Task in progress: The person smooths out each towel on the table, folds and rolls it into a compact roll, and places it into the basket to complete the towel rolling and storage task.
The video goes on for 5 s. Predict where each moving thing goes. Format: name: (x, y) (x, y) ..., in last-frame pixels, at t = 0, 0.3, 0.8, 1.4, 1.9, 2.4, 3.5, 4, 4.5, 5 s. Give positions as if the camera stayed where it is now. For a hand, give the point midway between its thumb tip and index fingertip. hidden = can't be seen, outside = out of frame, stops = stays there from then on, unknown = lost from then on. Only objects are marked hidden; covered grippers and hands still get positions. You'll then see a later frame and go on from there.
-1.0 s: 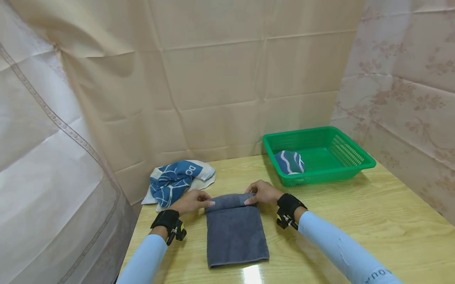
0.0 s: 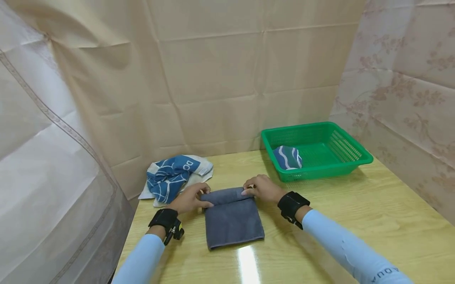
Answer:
gray towel: (232, 218) (233, 218) (233, 218) (228, 207) (229, 209) (229, 208) (225, 205) stops

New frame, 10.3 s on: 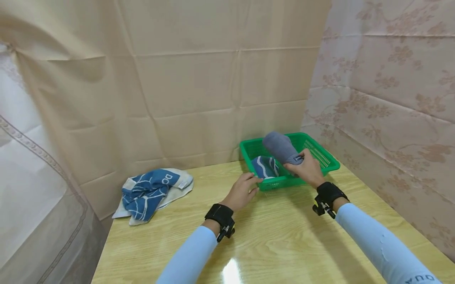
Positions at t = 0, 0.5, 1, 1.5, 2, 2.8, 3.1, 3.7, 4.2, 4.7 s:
gray towel: (282, 149) (284, 148) (286, 144) (285, 147) (283, 149) (280, 153) (280, 157) (274, 158) stops
right hand: (292, 160) (294, 158) (295, 155) (294, 157) (292, 159) (290, 160) (290, 163) (284, 164) (281, 165) (281, 170)

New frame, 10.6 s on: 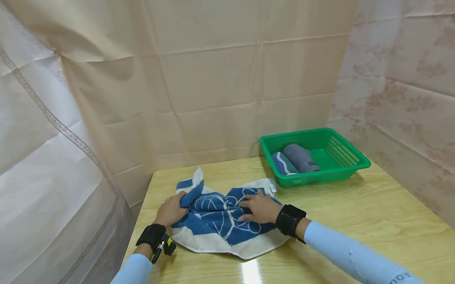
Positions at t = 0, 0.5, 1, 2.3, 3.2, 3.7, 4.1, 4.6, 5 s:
blue and white Doraemon towel: (226, 219) (228, 224) (223, 213) (230, 214) (229, 225) (230, 225) (230, 226) (230, 227) (234, 225)
left hand: (188, 203) (179, 207) (176, 193) (189, 208) (184, 211) (187, 197) (191, 197) (196, 186) (200, 194)
right hand: (240, 209) (253, 193) (252, 192) (229, 218) (244, 192) (211, 226) (210, 230) (220, 227) (229, 246)

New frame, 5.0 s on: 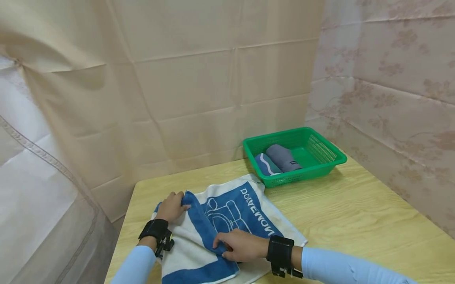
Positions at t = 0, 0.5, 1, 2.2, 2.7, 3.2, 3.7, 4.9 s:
blue and white Doraemon towel: (222, 230) (220, 233) (212, 236) (220, 235) (220, 235) (220, 234) (226, 228) (219, 232)
left hand: (186, 201) (200, 186) (192, 206) (214, 204) (215, 204) (210, 190) (222, 176) (197, 201)
right hand: (218, 252) (239, 237) (232, 244) (254, 238) (243, 214) (249, 243) (264, 236) (245, 274)

